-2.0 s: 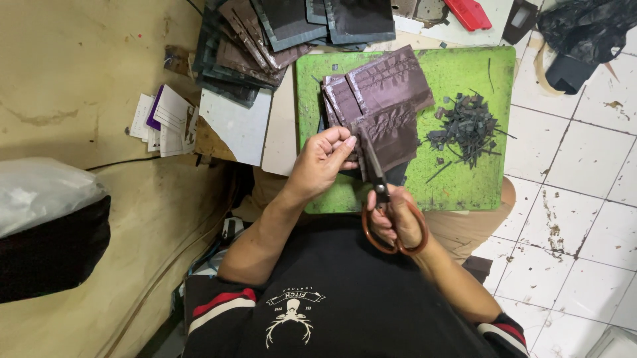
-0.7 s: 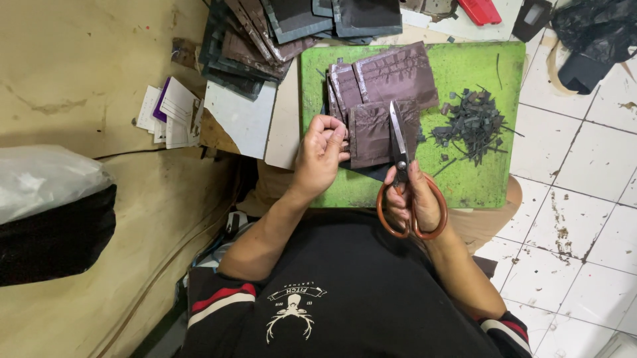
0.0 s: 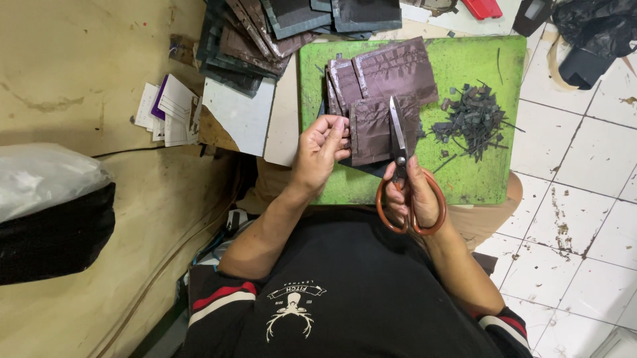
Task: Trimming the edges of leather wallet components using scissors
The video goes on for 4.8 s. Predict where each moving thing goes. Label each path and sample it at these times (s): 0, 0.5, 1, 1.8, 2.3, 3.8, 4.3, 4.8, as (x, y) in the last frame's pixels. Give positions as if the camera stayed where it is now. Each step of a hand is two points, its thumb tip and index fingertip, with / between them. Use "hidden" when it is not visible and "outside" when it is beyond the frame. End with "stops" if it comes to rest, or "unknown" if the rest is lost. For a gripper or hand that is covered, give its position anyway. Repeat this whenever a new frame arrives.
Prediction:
large scissors with copper-brown handles: (401, 162) (400, 162) (405, 159) (470, 104) (515, 105) (492, 116) (478, 123) (459, 140)
brown leather wallet panel with card slots: (383, 129) (383, 129) (385, 128) (404, 130) (444, 123) (420, 110) (405, 115) (383, 125)
left hand: (338, 121)/(347, 122) (342, 121)/(351, 125) (360, 131)/(350, 118) (361, 130)/(364, 129) (412, 136)/(417, 124) (408, 134)/(406, 99) (403, 116)/(375, 68) (379, 121)/(366, 89)
right hand: (414, 157)/(386, 173) (412, 157)/(384, 173) (415, 156)/(387, 171) (432, 116)/(449, 106) (478, 111)/(496, 103) (443, 128)/(464, 116) (440, 131)/(457, 121) (434, 146)/(435, 139)

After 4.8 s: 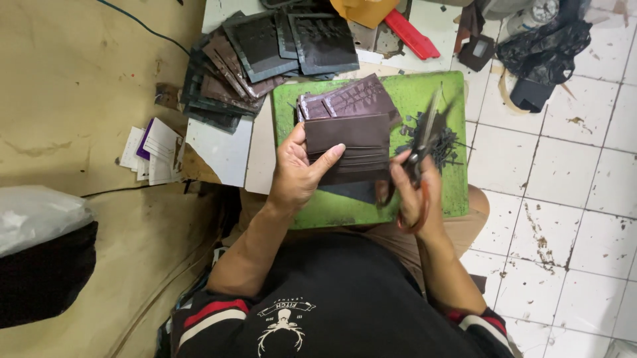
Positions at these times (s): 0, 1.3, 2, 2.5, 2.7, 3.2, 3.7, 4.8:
large scissors with copper-brown handles: (416, 159) (389, 191) (389, 193) (388, 193) (388, 193) (389, 192) (415, 166) (453, 146)
brown leather wallet panel with card slots: (347, 149) (342, 149) (341, 150) (340, 150) (340, 150) (341, 147) (346, 149) (407, 118)
left hand: (344, 146)/(330, 120) (337, 141)/(325, 118) (336, 143)/(323, 121) (336, 143)/(323, 121) (336, 143)/(324, 121) (336, 142)/(325, 120) (343, 143)/(331, 120) (392, 154)/(390, 134)
right hand: (396, 166)/(397, 160) (382, 201)/(371, 196) (383, 203)/(371, 198) (382, 202)/(370, 199) (384, 201)/(370, 199) (385, 198)/(369, 200) (407, 176)/(391, 169) (411, 143)/(434, 136)

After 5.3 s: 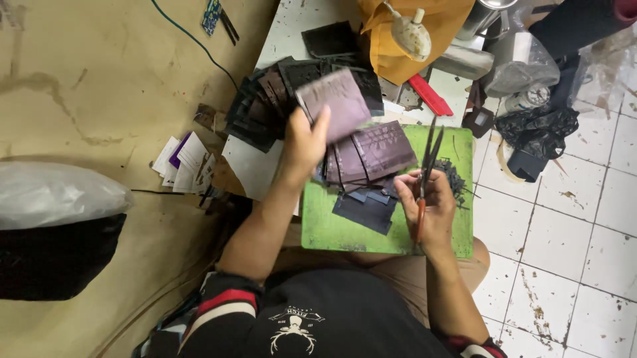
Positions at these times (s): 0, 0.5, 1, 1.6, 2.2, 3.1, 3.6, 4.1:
large scissors with copper-brown handles: (423, 187) (436, 188) (435, 192) (446, 167) (426, 153) (364, 180) stops
brown leather wallet panel with card slots: (334, 104) (335, 53) stops
brown leather wallet panel with lining: (384, 150) (384, 150) (389, 148) (392, 176) (373, 166) (371, 172) (376, 171) (376, 170)
left hand: (327, 108)/(321, 117) (363, 110)/(346, 105) (372, 163)/(357, 134) (350, 159)/(356, 159) (346, 191)/(349, 184) (349, 192)/(352, 181) (353, 193)/(353, 184) (350, 186)/(353, 183)
right hand: (396, 180)/(411, 172) (409, 185)/(424, 179) (412, 186)/(427, 180) (416, 168)/(432, 164) (398, 159)/(414, 153) (347, 183)/(360, 173) (355, 179)/(359, 172) (354, 182)/(359, 175)

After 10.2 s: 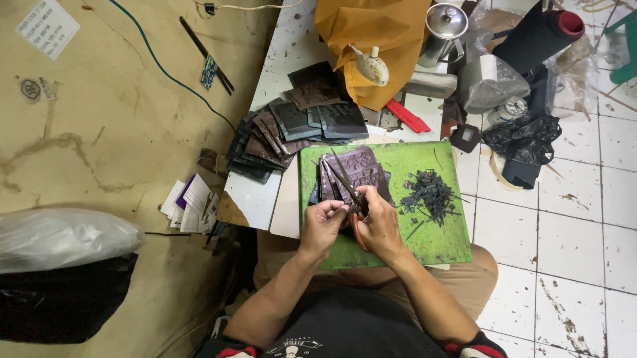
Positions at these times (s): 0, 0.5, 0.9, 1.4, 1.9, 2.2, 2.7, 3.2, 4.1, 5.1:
large scissors with copper-brown handles: (355, 199) (352, 199) (356, 197) (358, 198) (350, 201) (360, 198) (359, 198) (362, 195) stops

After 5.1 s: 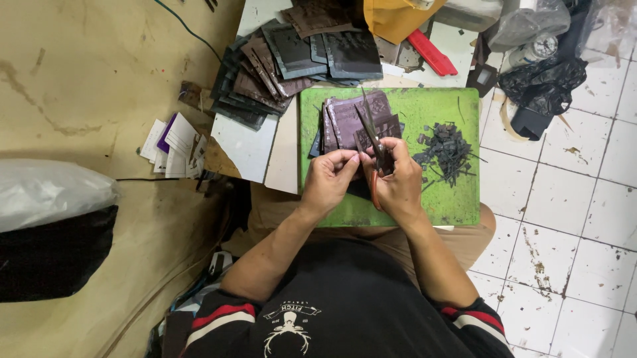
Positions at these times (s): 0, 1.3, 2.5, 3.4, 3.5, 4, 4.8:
large scissors with copper-brown handles: (378, 151) (384, 157) (415, 169) (375, 220) (373, 217) (370, 210) (375, 212)
left hand: (360, 158)/(367, 155) (363, 157)/(366, 154) (350, 148)/(353, 148) (351, 153)/(351, 153) stops
right hand: (362, 155)/(375, 148) (364, 160)/(379, 150) (389, 162)/(397, 159) (396, 215)/(363, 231) (394, 213)/(360, 229) (391, 208)/(356, 221) (397, 207)/(362, 225)

